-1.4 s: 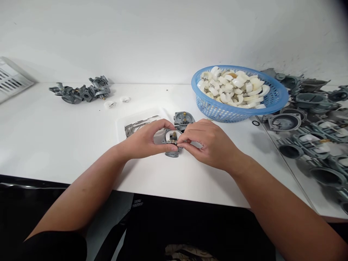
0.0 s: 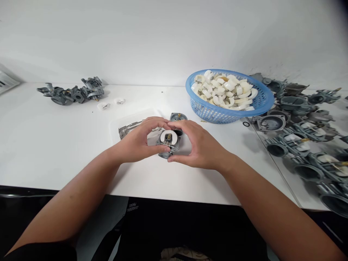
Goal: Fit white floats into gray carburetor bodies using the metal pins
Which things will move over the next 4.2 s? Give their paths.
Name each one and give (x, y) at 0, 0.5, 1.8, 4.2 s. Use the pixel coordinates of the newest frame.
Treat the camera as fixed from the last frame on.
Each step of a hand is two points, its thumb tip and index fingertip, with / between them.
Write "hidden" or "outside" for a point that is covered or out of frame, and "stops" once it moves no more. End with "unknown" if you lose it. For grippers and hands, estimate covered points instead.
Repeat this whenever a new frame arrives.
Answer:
gray carburetor body with white float: (167, 142) (169, 143) (172, 147) hidden
right hand: (169, 160)/(166, 129) (169, 161)/(169, 126) (173, 172)/(178, 138) unknown

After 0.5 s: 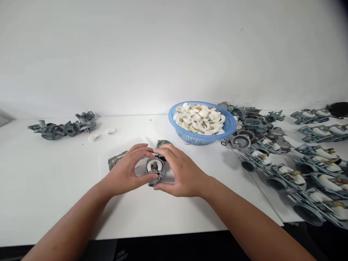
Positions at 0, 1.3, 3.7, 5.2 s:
left hand: (156, 176)/(154, 161) (158, 179)/(162, 160) unknown
right hand: (155, 188)/(154, 155) (159, 199)/(163, 164) unknown

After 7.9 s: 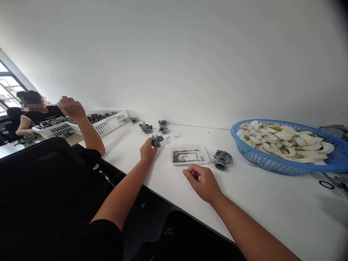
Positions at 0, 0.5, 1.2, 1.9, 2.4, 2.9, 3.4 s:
gray carburetor body: (157, 141) (176, 167) (190, 181) (208, 190) (203, 188) (203, 187) (204, 182)
left hand: (156, 146)/(154, 140) (172, 173)/(172, 170) (182, 186)/(190, 180) (208, 206)/(207, 192) (197, 199)/(201, 187) (208, 206)/(198, 174) (204, 197)/(197, 174)
right hand: (184, 171)/(191, 179) (181, 180)/(186, 162) (184, 197)/(187, 170) (203, 208)/(211, 177) (211, 207)/(214, 186) (210, 207)/(214, 186) (210, 205)/(216, 188)

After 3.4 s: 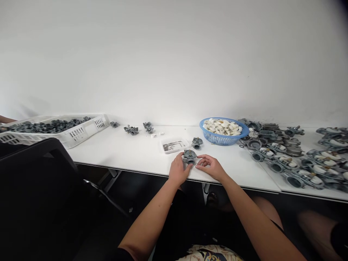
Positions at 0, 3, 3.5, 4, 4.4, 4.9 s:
left hand: (191, 164)/(185, 153) (151, 137)/(141, 135) (155, 136)/(153, 136) (153, 135)/(152, 135) (152, 136)/(151, 136) (153, 134)/(150, 132)

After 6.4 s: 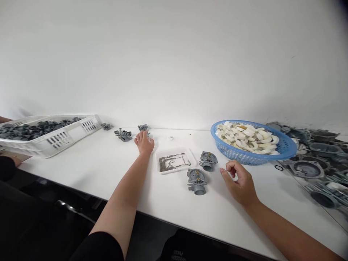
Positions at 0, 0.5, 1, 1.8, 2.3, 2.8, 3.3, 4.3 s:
gray carburetor body: (145, 134) (145, 134) (143, 130) (190, 146) (262, 227) (281, 221) (257, 195) (246, 187)
left hand: (151, 139)/(149, 132) (149, 137)/(143, 132) (145, 135)/(141, 131) (191, 141)/(190, 147) (259, 206)/(249, 212) (261, 196)/(263, 213) (263, 216)/(248, 179) (247, 196)/(226, 168)
right hand: (223, 169)/(231, 174) (212, 168)/(220, 158) (211, 161)/(215, 154) (218, 175)/(230, 153) (254, 239)/(274, 194) (260, 219)/(263, 197) (249, 191)/(249, 180) (242, 194)/(243, 177)

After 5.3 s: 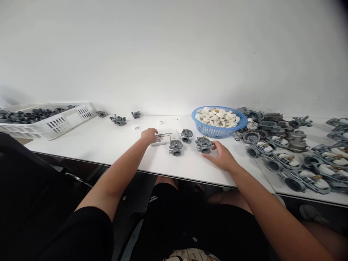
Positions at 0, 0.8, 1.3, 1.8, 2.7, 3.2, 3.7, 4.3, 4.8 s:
white plastic float: hidden hidden hidden hidden hidden hidden (208, 117) (211, 108) (210, 133)
thin metal pin: hidden hidden (167, 126) (210, 151) (217, 146) (224, 144) (221, 142) (220, 143) (216, 148)
left hand: (157, 138)/(157, 134) (159, 135)/(154, 134) (165, 127)/(162, 130) (209, 154)/(204, 155) (220, 144)/(213, 146) (209, 121)/(209, 116) (207, 125)/(208, 121) (212, 110)/(208, 109) (211, 135)/(206, 138)
right hand: (203, 153)/(210, 144) (204, 153)/(209, 145) (204, 154)/(210, 145) (210, 152)/(213, 145) (217, 147)/(217, 149) (225, 145)/(222, 150) (224, 143)/(220, 146) (220, 143)/(219, 149) (217, 149)/(215, 150)

